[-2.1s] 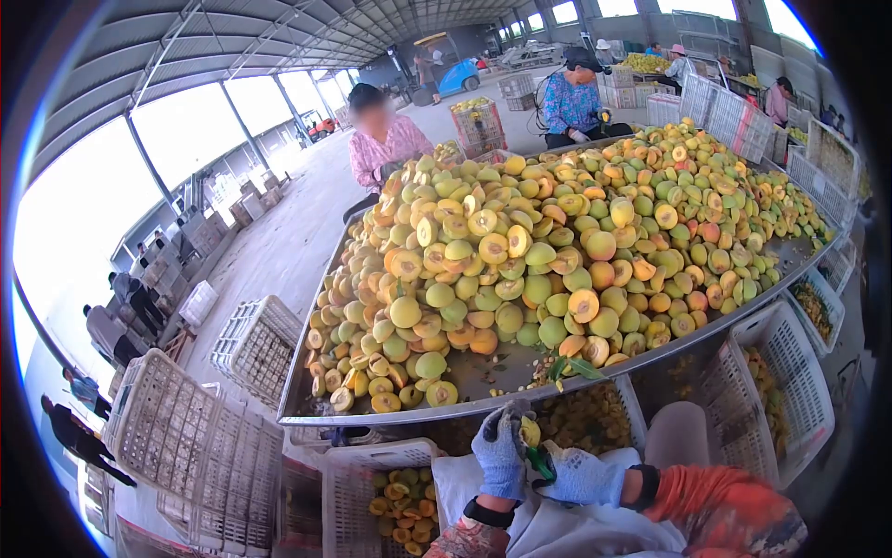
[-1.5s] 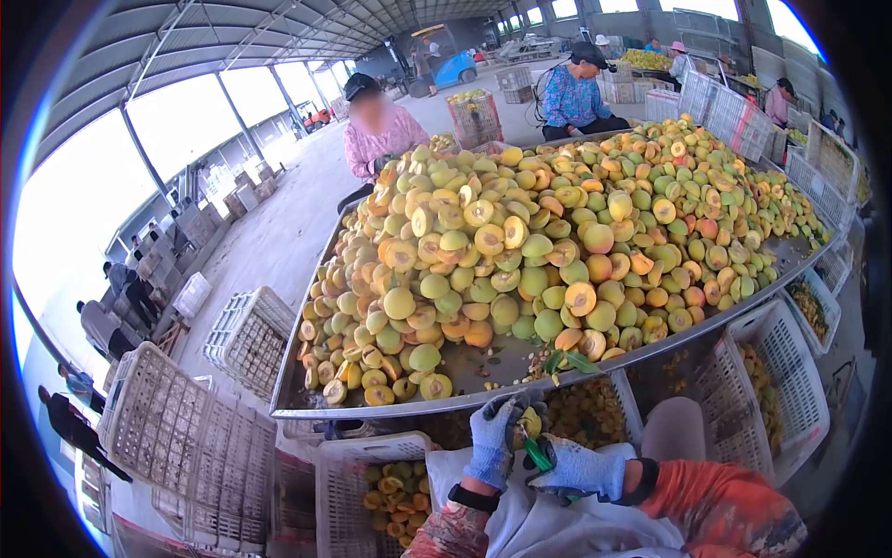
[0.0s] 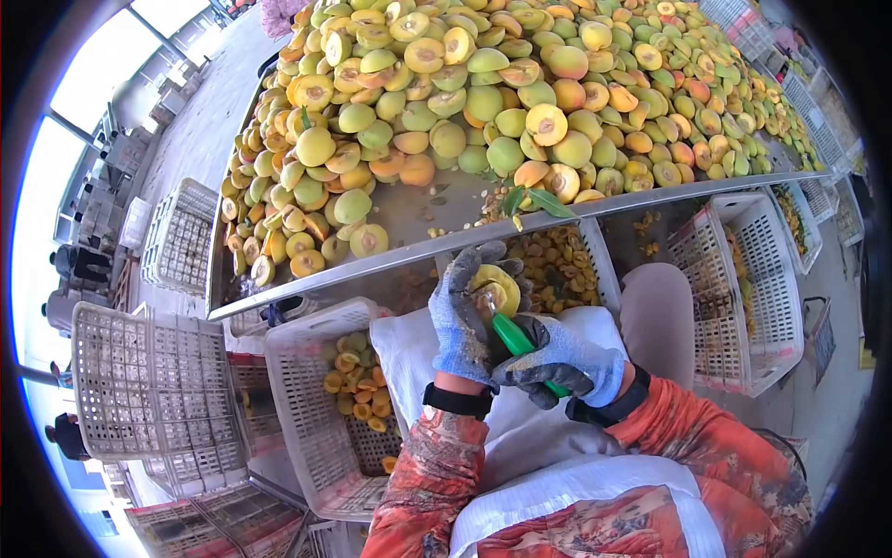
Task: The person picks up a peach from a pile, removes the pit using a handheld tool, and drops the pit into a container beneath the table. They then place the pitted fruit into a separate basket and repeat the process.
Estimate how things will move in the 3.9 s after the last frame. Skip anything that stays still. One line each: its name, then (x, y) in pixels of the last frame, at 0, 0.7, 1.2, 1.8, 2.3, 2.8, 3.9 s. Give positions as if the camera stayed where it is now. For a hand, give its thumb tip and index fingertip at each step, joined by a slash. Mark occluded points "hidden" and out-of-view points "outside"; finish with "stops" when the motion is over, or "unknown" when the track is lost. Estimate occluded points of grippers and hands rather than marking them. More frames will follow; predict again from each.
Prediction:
green-handled pitting tool: (511, 335) (497, 308) (521, 304) (510, 294) (482, 345) (488, 366) (484, 371)
yellow-green peach half: (493, 292) (458, 301) hidden hidden hidden hidden hidden
yellow-green peach half: (369, 241) (369, 241) (369, 241) (415, 262) (441, 335) (453, 351) (452, 336)
left hand: (464, 258)/(492, 253) (441, 292)/(442, 271) (355, 248)/(336, 249) (378, 242)/(412, 222) (409, 306)/(441, 286) (433, 331)/(433, 301) (439, 301)/(447, 286)
right hand: (503, 377)/(493, 350) (483, 330)/(481, 312) (519, 332)/(514, 311) (510, 323)/(516, 278) (498, 371)/(497, 320) (490, 399)/(478, 361) (493, 426)/(489, 405)

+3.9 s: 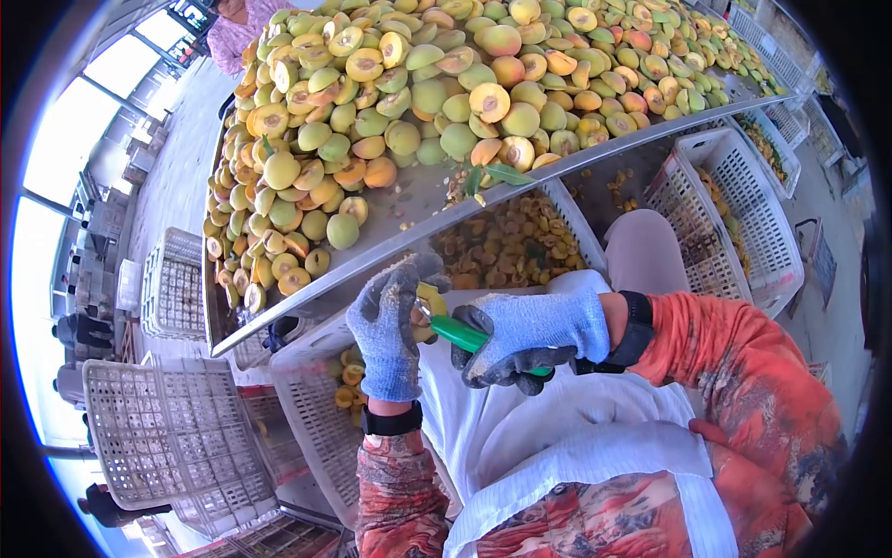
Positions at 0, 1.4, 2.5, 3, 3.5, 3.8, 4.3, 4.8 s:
green-handled pitting tool: (459, 333) (448, 313) (433, 264) (413, 273) (457, 284) (459, 297) (460, 320) (467, 308)
yellow-green peach half: (426, 310) (430, 282) hidden hidden hidden hidden hidden hidden
yellow-green peach half: (343, 230) (343, 230) (379, 269) (400, 274) (423, 279) (433, 292) (421, 302) (434, 274)
left hand: (405, 277)/(413, 264) (397, 262)/(417, 244) (336, 243)/(367, 229) (385, 276)/(384, 253) (376, 259)/(391, 240) (410, 274)/(403, 251) (403, 295)/(394, 267) (410, 265)/(403, 246)
right hand: (477, 385)/(472, 368) (479, 331)/(462, 298) (451, 289)/(445, 244) (420, 304)/(417, 258) (464, 312)/(476, 276) (469, 329)/(479, 294) (457, 347)/(462, 326) (470, 344)/(473, 309)

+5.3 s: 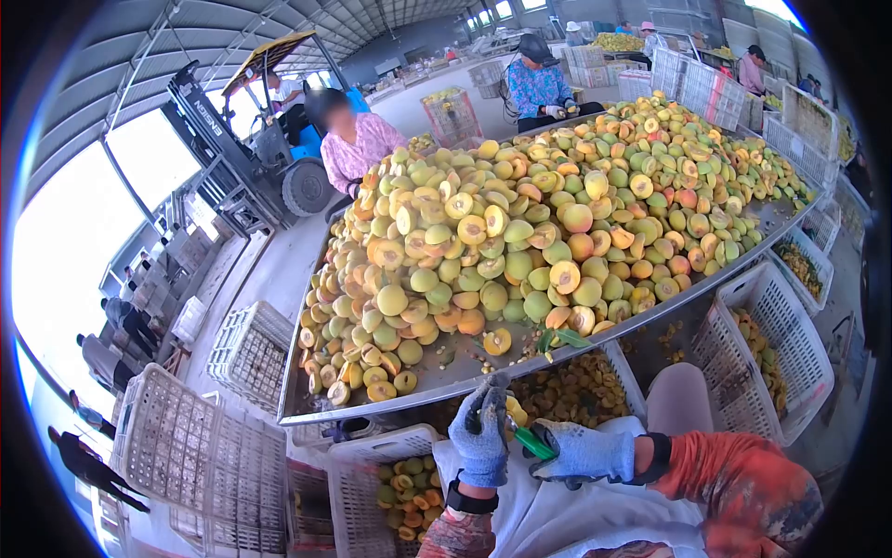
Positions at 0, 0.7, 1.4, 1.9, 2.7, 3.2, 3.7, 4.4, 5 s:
green-handled pitting tool: (531, 442) (553, 447) (546, 441) (556, 436) (523, 419) (575, 402) (581, 405) (535, 440) (557, 447)
yellow-green peach half: (513, 412) (531, 419) (525, 414) (549, 407) (519, 395) hidden hidden hidden hidden
yellow peach half: (496, 340) (496, 340) (496, 340) (496, 340) (496, 340) (496, 340) (466, 355) (511, 436) (527, 446)
left hand: (496, 397)/(495, 383) (523, 403)/(516, 384) (515, 399)/(516, 383) (541, 400)/(537, 380) (490, 382)/(505, 371) (462, 361)/(451, 351) (473, 344)/(469, 337) (501, 414)/(507, 406) (515, 415)/(531, 420)
right hand: (531, 476)/(531, 451) (549, 479)/(545, 463) (549, 465)/(545, 450) (564, 467)/(555, 462) (548, 430)/(536, 407) (578, 414)/(583, 393) (586, 420)/(588, 398) (539, 456)/(552, 436) (562, 468)/(566, 441)

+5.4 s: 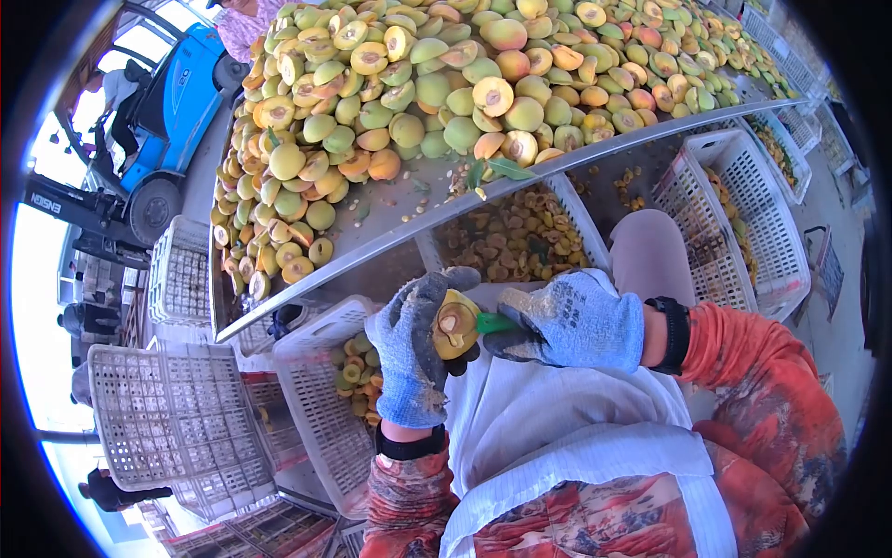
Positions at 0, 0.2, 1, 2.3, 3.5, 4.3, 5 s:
green-handled pitting tool: (493, 324) (484, 337) (492, 301) (521, 241) (487, 265) (572, 211) (460, 286)
yellow peach half: (454, 325) (455, 321) (464, 269) (433, 257) (361, 317) hidden hidden
orange peach half: (492, 96) (492, 96) (492, 96) (492, 96) (492, 96) (441, 106) (423, 278)
left hand: (433, 287)/(455, 283) (430, 288)/(440, 273) (444, 246)/(446, 233) (420, 233)/(437, 223) (358, 289)/(351, 274) (445, 102)/(444, 98) (395, 269)/(397, 242)
right hand: (498, 353)/(500, 311) (492, 363)/(483, 343) (498, 337)/(494, 328) (528, 250)/(531, 246) (492, 286)/(488, 252) (570, 231)/(568, 199) (464, 315)/(477, 281)

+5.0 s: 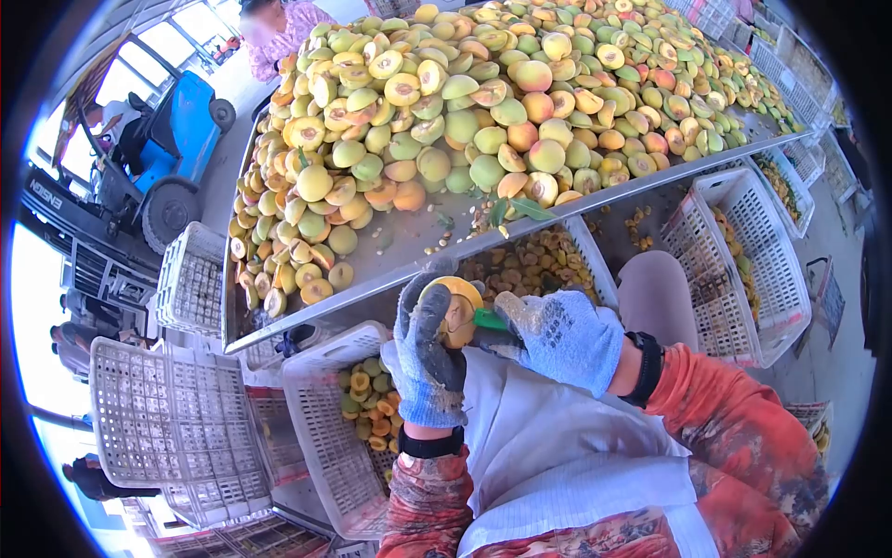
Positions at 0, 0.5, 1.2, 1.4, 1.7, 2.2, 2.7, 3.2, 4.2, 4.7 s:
green-handled pitting tool: (489, 319) (504, 355) (501, 357) (501, 370) (500, 349) (497, 375) (498, 365) (503, 331) (512, 339) (528, 282)
orange peach half: (454, 310) (472, 337) (466, 341) (466, 350) (464, 332) (468, 353) (455, 340) (451, 310) (492, 298) (432, 259)
left hand: (430, 300)/(430, 274) (466, 320)/(465, 300) (454, 334)/(449, 302) (455, 340)/(441, 307) (422, 318)/(442, 288) (432, 339)/(439, 310) (472, 337)/(452, 306) (463, 302)/(446, 280) (487, 274)/(488, 260) (405, 240)/(424, 222)
right hand: (492, 347)/(505, 315) (505, 379)/(514, 363) (498, 384)/(508, 353) (496, 399)/(507, 365) (495, 379)/(503, 340) (487, 401)/(493, 366) (487, 393)/(497, 384) (503, 356)/(505, 322) (505, 382)/(502, 352) (527, 302)/(516, 299)

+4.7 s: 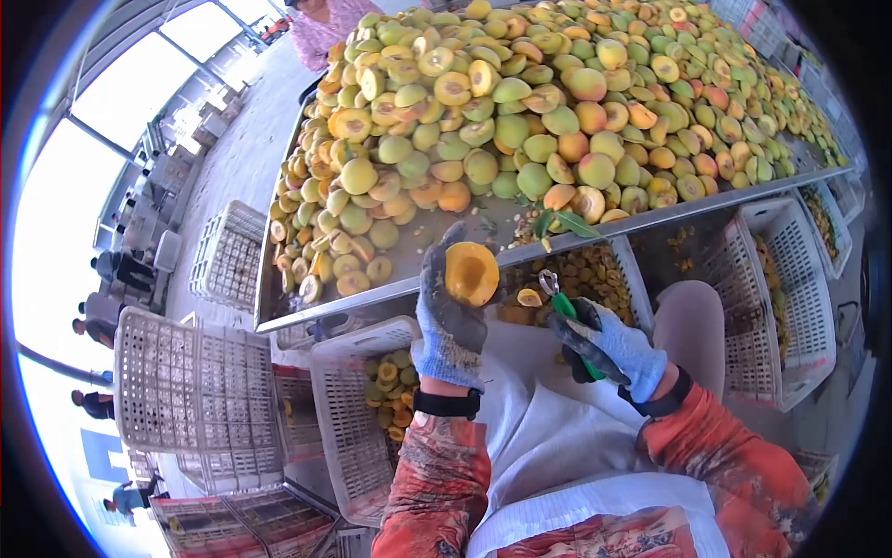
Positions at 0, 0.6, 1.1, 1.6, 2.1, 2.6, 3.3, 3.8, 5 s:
green-handled pitting tool: (564, 307) (548, 328) (510, 372) (585, 302) (613, 261) (562, 298) (539, 372) (536, 377) (545, 377)
orange peach half: (471, 273) (507, 324) (495, 332) hidden hidden hidden hidden hidden hidden
green peach half: (534, 180) (534, 180) (534, 180) (534, 180) (541, 201) (547, 353) (515, 359) (511, 362) (519, 338)
left hand: (445, 253)/(466, 234) (519, 317)/(519, 296) (468, 303)/(492, 291) (480, 204)/(472, 191) (553, 213)/(536, 186) (536, 318)/(556, 307) (496, 340)/(516, 315) (486, 335)/(509, 319) (518, 338)/(505, 305)
right hand: (560, 328)/(551, 321) (551, 346)/(558, 319) (525, 387)/(518, 354) (581, 321)/(589, 295) (599, 279)/(599, 262) (559, 310)/(547, 286) (545, 391)/(554, 377) (543, 396)/(544, 379) (555, 414)/(549, 396)

